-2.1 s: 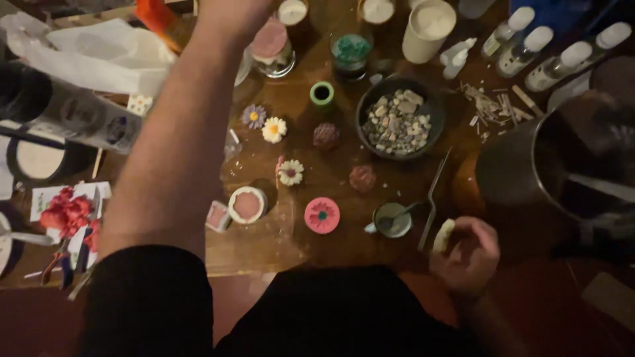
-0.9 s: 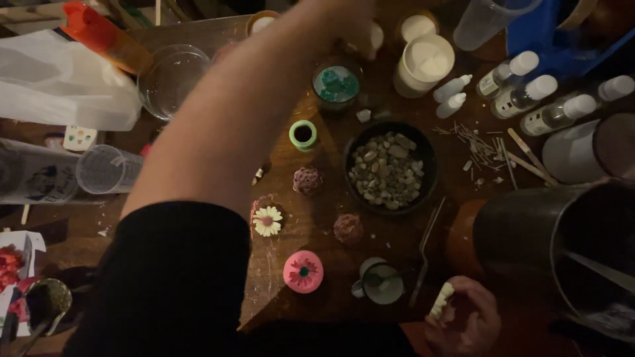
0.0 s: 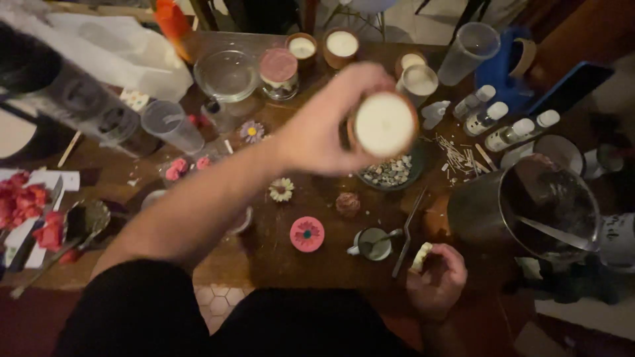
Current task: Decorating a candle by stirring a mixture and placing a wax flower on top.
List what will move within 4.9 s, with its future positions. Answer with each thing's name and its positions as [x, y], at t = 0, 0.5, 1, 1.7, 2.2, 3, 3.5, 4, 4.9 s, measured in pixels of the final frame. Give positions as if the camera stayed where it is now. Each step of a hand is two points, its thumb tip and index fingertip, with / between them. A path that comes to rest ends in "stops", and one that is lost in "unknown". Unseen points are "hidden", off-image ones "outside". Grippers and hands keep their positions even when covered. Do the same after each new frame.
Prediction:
white wax daisy with yellow center: [421, 258] [426, 250] [461, 249] [311, 238] [335, 194] [313, 205] [306, 211] [302, 211] [303, 215]
small white candle in terracotta pot: [384, 124] hidden hidden [255, 251] [267, 235] [270, 227] [275, 225] stops
left hand: [380, 147]/[396, 94] outside outside [289, 275]/[259, 191] [296, 263]/[266, 183] [299, 255]/[270, 179] [301, 256]/[272, 177] stops
right hand: [417, 263]/[434, 248] [421, 262]/[444, 246] [478, 247]/[466, 254] [311, 259]/[333, 212] [343, 203]/[343, 155] [320, 194]/[319, 190] [315, 200]/[314, 196] [310, 203]/[310, 195] [308, 217]/[310, 201]

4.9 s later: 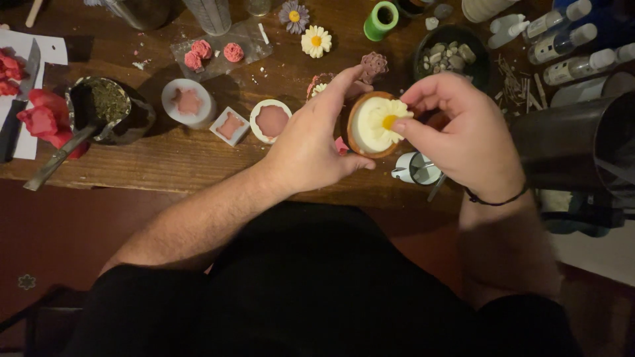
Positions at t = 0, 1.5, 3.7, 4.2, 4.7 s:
white wax daisy with yellow center: [390, 122] [435, 126] [452, 224] [452, 223] [450, 216]
small white candle in terracotta pot: [376, 124] [375, 128] outside hidden hidden
left hand: [374, 173]/[360, 65] [373, 175]/[356, 69] outside outside outside
right hand: [397, 124]/[403, 105] [438, 129]/[429, 112] [463, 216]/[463, 210] [463, 217]/[460, 210] [461, 210]/[461, 206]

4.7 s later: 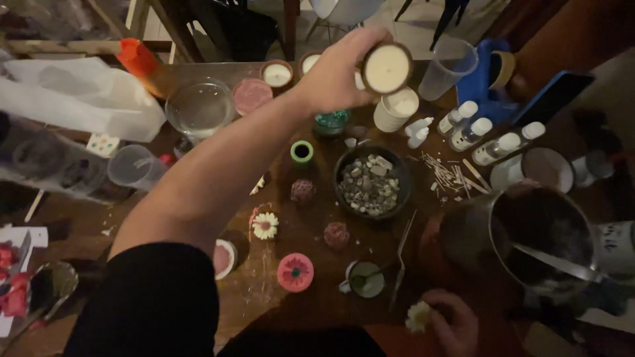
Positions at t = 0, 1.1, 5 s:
white wax daisy with yellow center: [418, 317] [372, 232] [418, 301]
cream candle in brown clay pot: [386, 68] [347, 217] [391, 81]
large white candle in clay pot: [311, 64] [311, 64] [325, 64]
left hand: [378, 98]/[388, 40] [357, 248]/[330, 198] [318, 95]/[312, 69]
right hand: [428, 308]/[426, 303] [398, 228]/[396, 219] [420, 317]/[433, 286]

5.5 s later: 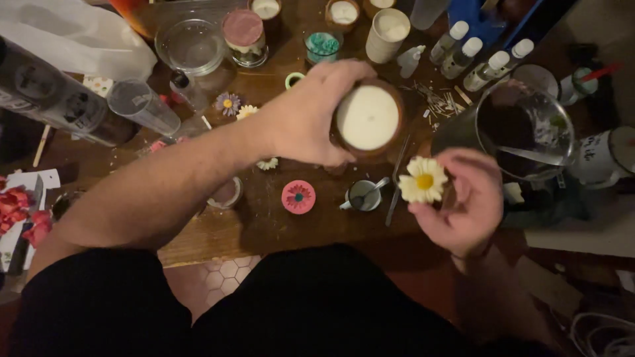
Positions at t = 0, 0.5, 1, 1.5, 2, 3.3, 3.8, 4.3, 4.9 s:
white wax daisy with yellow center: [424, 180] [385, 162] [364, 164] [356, 160] [349, 163] [345, 160] [340, 113] outside outside
large white candle in clay pot: [368, 118] [358, 162] [354, 167] [350, 169] [349, 170] [339, 151] [328, 115] [267, 3] outside
left hand: [353, 155]/[371, 73] [353, 201]/[371, 121] [345, 207]/[367, 128] [335, 209]/[360, 130] [330, 212]/[357, 124] [323, 194]/[341, 100] [321, 155]/[317, 70] [282, 30]/[258, 12] [306, 13]/outside
right hand: [413, 200]/[452, 162] [382, 186]/[395, 137] [374, 188]/[384, 133] [372, 174]/[380, 147] [377, 152]/[368, 143] [378, 163]/[349, 156] [420, 147]/[402, 132] [412, 222]/[403, 216] [418, 225]/[408, 221]

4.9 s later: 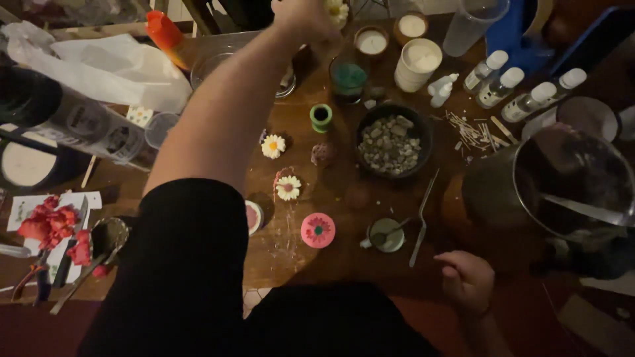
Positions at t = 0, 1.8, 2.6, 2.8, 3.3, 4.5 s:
white wax daisy with yellow center: [337, 12] hidden [288, 130] [288, 130] hidden hidden
left hand: [335, 43]/[320, 10] [296, 99]/[292, 89] [256, 172]/[258, 163] [293, 260]/[284, 259] [302, 308]/[280, 309] [380, 265]/[362, 238]
right hand: [447, 269]/[436, 260] [444, 269]/[436, 261] [438, 267]/[431, 258] [431, 261]/[430, 256] [473, 274]/[452, 255] [412, 226]/[416, 211]

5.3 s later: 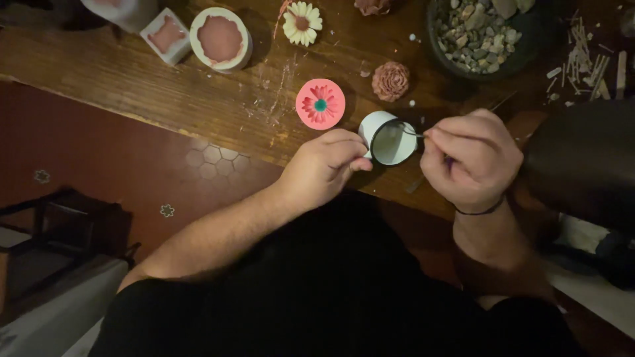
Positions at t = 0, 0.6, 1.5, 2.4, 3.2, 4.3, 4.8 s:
small metal spoon: [412, 134] [398, 152] [403, 147] [407, 151] [405, 153] [408, 151] [399, 154]
right hand: [425, 130]/[425, 134] [412, 151]/[414, 158] [413, 159]/[410, 168] [424, 147]/[429, 155] [423, 155]/[428, 163] [425, 159]/[431, 165] [417, 158]/[422, 165]

